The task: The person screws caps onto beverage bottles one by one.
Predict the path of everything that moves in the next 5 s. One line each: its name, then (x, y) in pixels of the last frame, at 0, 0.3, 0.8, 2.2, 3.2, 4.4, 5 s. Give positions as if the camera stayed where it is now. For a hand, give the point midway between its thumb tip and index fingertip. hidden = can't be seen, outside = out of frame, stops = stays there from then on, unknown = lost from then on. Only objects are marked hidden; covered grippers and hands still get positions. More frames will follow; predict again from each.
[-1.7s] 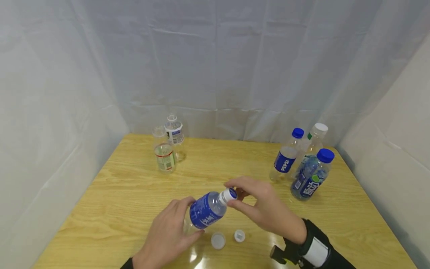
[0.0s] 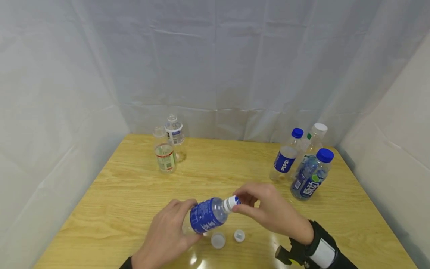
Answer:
white cap with blue logo: (233, 203) (234, 206) (234, 208) (236, 207) (239, 210) stops
right hand: (226, 202) (226, 205) (227, 208) stops

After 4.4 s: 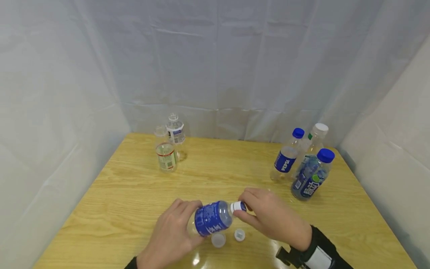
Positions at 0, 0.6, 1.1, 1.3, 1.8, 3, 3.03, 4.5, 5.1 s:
clear bottle with blue Pocari Sweat label: (210, 219) (210, 218) (209, 219) (209, 218) (208, 215) (278, 179) (279, 179) (289, 175) (290, 176)
white cap with blue logo: (240, 207) (239, 208) (239, 208) (239, 206) (238, 204) (290, 161) (290, 161) (301, 156) (302, 155)
right hand: (230, 207) (229, 208) (229, 208) (228, 207) (228, 203) (278, 158) (278, 157) (286, 153) (263, 163)

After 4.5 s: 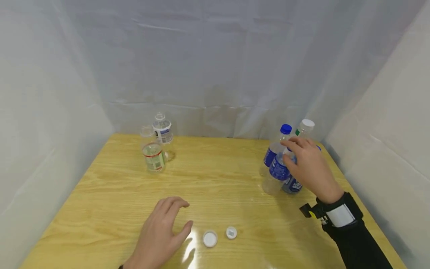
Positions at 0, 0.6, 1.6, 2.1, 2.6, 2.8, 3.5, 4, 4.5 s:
left hand: (186, 213) (186, 213) (188, 214) (182, 204) (157, 172) (149, 160) (147, 148) (148, 150) (148, 153)
right hand: (274, 149) (253, 161) (223, 199) (216, 209) (214, 215) (213, 217) (212, 220) (208, 222) (208, 222)

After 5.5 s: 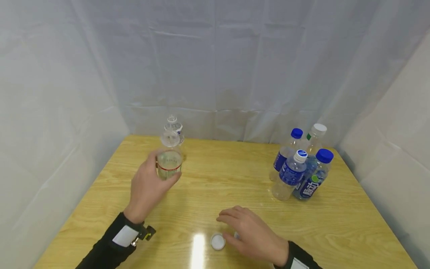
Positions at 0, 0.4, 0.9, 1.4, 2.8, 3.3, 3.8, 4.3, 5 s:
clear bottle with red-striped pale green label: (169, 159) (174, 174) (179, 189) (180, 197) (187, 205) (190, 208) (196, 211) (200, 214) (202, 220)
wide plain white cap: (218, 241) (218, 241) (218, 241) (218, 241) (222, 229) (231, 202) (235, 191) (227, 197) (228, 204)
left hand: (168, 162) (173, 176) (175, 190) (176, 198) (180, 206) (184, 209) (188, 214) (192, 217) (194, 221)
right hand: (214, 224) (213, 224) (210, 227) (204, 238) (209, 226) (225, 203) (232, 198) (219, 195) (219, 204)

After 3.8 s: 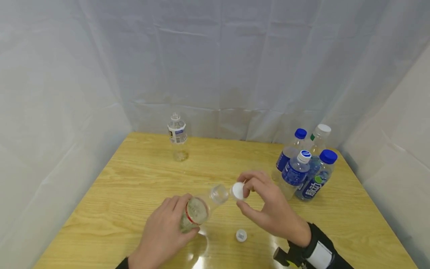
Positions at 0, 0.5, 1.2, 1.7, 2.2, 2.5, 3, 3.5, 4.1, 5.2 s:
clear bottle with red-striped pale green label: (199, 209) (202, 213) (205, 219) (207, 221) (207, 220) (208, 223) (208, 225) (208, 224) (211, 222) (213, 213)
wide plain white cap: (239, 191) (230, 196) (231, 204) (235, 206) (235, 204) (235, 205) (235, 208) (236, 207) (239, 203) (239, 197)
left hand: (191, 212) (195, 215) (196, 219) (199, 220) (199, 220) (199, 223) (200, 225) (202, 225) (203, 223) (205, 214)
right hand: (235, 198) (222, 194) (223, 203) (225, 204) (227, 203) (227, 204) (226, 207) (226, 205) (227, 199) (228, 194)

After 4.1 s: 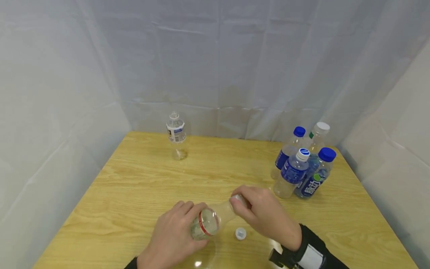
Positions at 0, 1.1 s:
clear bottle with red-striped pale green label: (210, 220) (211, 211)
left hand: (202, 221) (204, 213)

